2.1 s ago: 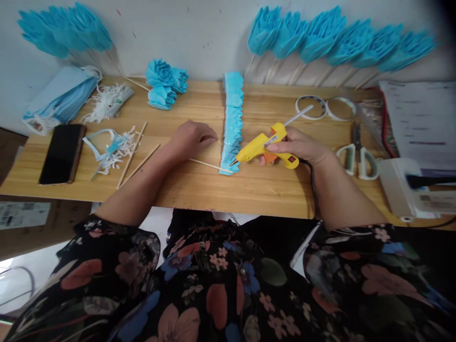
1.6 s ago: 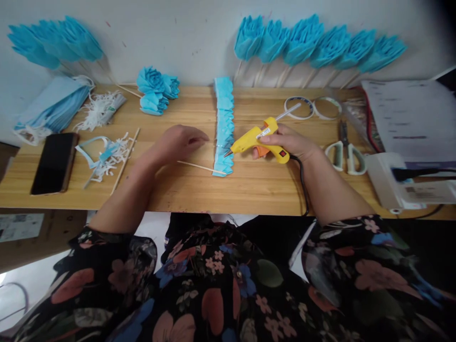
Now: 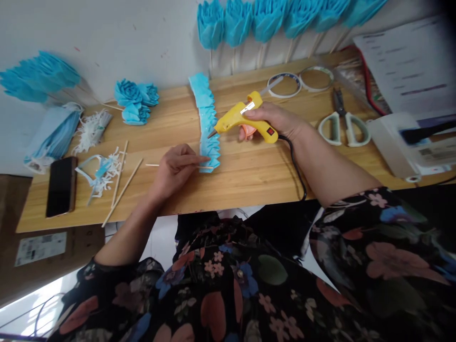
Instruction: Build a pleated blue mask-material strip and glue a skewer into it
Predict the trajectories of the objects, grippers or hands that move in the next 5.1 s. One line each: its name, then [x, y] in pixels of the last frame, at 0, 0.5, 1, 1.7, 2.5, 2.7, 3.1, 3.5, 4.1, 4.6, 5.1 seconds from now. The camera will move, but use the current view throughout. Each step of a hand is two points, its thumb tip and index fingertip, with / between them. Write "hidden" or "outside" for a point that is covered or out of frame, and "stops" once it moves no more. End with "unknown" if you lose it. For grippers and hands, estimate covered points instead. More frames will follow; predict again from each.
yellow hot glue gun: [247, 116] [246, 116] [248, 112] [266, 94] [267, 110] stops
pleated blue mask-material strip: [207, 123] [207, 124] [207, 125] [207, 125] [207, 125] [207, 125] [205, 125] [204, 123] [197, 125] [199, 123] [201, 122]
wooden skewer: [157, 165] [157, 165] [157, 165] [157, 165] [157, 165] [157, 165] [157, 165] [157, 165] [157, 165] [188, 170] [195, 171]
left hand: [198, 162]/[210, 163] [207, 163]/[205, 165] [199, 158]/[192, 165] [191, 153]/[192, 163] [185, 158]/[189, 166] [187, 164]/[198, 164] [193, 159]/[197, 162] [197, 153]/[198, 160] [184, 145]/[192, 137] [197, 164]/[203, 169] [198, 165]/[200, 174]
right hand: [234, 113]/[237, 122] [236, 109]/[242, 126] [240, 105]/[246, 123] [264, 88]/[257, 96] [271, 124]/[269, 99] [245, 146]/[236, 127] [215, 168]/[204, 153] [213, 164]/[206, 159] [211, 138]/[215, 144] [214, 170]/[206, 165] [207, 176]/[208, 172]

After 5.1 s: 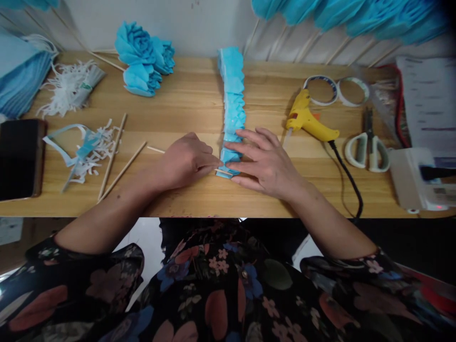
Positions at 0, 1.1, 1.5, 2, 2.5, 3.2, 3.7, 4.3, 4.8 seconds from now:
wooden skewer: [217, 171] [218, 170] [220, 171] [222, 171] [221, 171] [222, 172] [223, 171] [176, 153] [176, 154]
left hand: [218, 163]/[215, 172] [219, 164]/[218, 167] [221, 167]/[223, 170] [222, 168]/[223, 170] [222, 169]/[223, 170] [222, 168]/[225, 169] [225, 169]/[226, 168] [233, 162]/[227, 167] [233, 164]/[227, 167]
right hand: [228, 178]/[225, 172] [239, 175]/[235, 174] [238, 176]/[235, 173] [240, 175]/[232, 169] [247, 168]/[238, 166] [244, 167]/[241, 172] [244, 168]/[240, 172] [247, 165]/[243, 165] [241, 167]/[246, 172]

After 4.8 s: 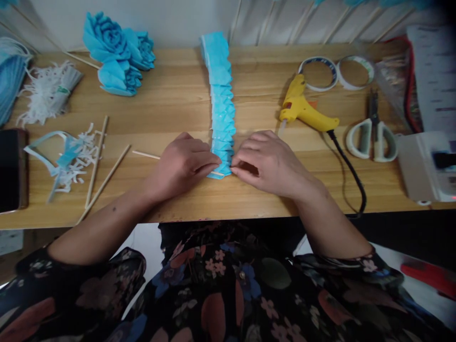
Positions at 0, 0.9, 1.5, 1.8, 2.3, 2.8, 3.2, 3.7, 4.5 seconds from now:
wooden skewer: [156, 158] [158, 157] [166, 162] [168, 161] [164, 161] [158, 161] [159, 160] [154, 159] [200, 168]
left hand: [221, 164]/[217, 167] [223, 165]/[219, 166] [219, 161]/[216, 170] [223, 159]/[216, 167] [218, 159]/[222, 158] [211, 165]/[220, 170] [212, 163]/[222, 169] [211, 164]/[218, 168] [199, 154]/[209, 161]
right hand: [231, 166]/[237, 170] [232, 158]/[233, 163] [231, 157]/[231, 162] [231, 156]/[231, 162] [237, 156]/[233, 167] [236, 158]/[233, 168] [236, 158]/[234, 169] [237, 159]/[233, 168] [227, 171]/[227, 174]

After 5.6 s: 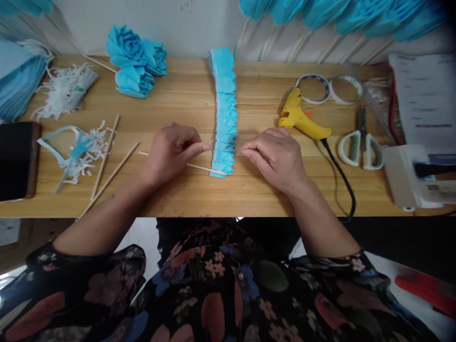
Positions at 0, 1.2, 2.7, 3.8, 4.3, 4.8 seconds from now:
left hand: [211, 142]/[196, 151] [219, 173]/[228, 161] [226, 151]/[235, 158] [184, 182]/[192, 173] [180, 162]/[189, 157] [194, 158]/[198, 154]
right hand: [240, 150]/[239, 155] [225, 149]/[221, 151] [233, 149]/[231, 159] [313, 164]/[312, 137] [297, 122]/[301, 97] [240, 115]/[230, 109]

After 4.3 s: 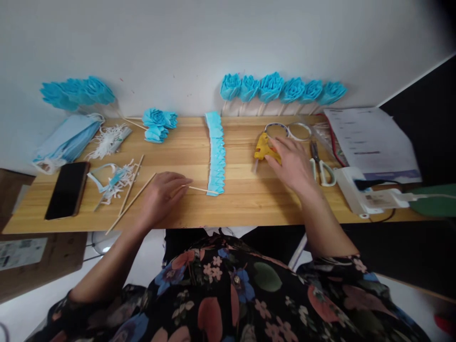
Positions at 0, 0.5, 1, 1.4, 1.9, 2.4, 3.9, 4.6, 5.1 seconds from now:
pleated blue mask-material strip: [217, 153] [217, 152] [217, 150] [217, 147] [217, 147] [216, 148] [215, 145] stops
wooden skewer: [191, 187] [191, 187] [196, 184] [198, 172] [195, 173] [195, 175] [188, 164] [199, 162] [191, 142]
left hand: [186, 185]/[192, 182] [196, 182]/[198, 180] [198, 181]/[195, 187] [196, 177]/[196, 183] [193, 179]/[193, 183] [194, 179]/[194, 184] [191, 163]/[191, 166] [206, 167]/[206, 173] [216, 160]/[217, 157]
right hand: [266, 155]/[266, 140] [227, 152]/[220, 148] [226, 156]/[219, 155] [227, 156]/[219, 156] [225, 157]/[218, 156] [223, 160]/[217, 159] [219, 167]/[220, 166] [222, 160]/[228, 161] [222, 160]/[230, 162]

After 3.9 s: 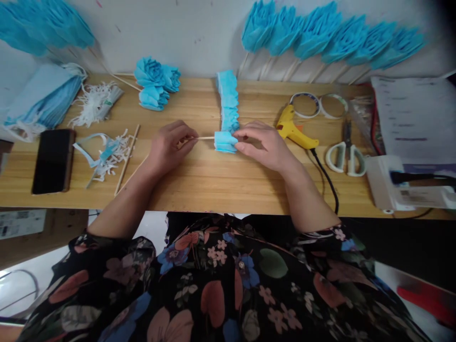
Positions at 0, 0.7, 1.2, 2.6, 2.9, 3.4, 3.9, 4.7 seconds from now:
wooden skewer: [198, 139] [214, 134] [201, 103] [199, 124] [199, 125] [201, 118] [197, 121] [195, 126]
left hand: [196, 138]/[196, 142] [216, 144]/[216, 152] [229, 136]/[230, 133] [225, 138]/[218, 139] [226, 135]/[219, 141] [231, 140]/[223, 140] [231, 142]/[222, 145] [225, 141]/[218, 143]
right hand: [232, 146]/[232, 144] [237, 136]/[244, 138] [236, 137]/[245, 140] [231, 143]/[229, 127] [236, 140]/[231, 120] [233, 143]/[226, 120] [230, 145]/[223, 120] [230, 143]/[225, 116]

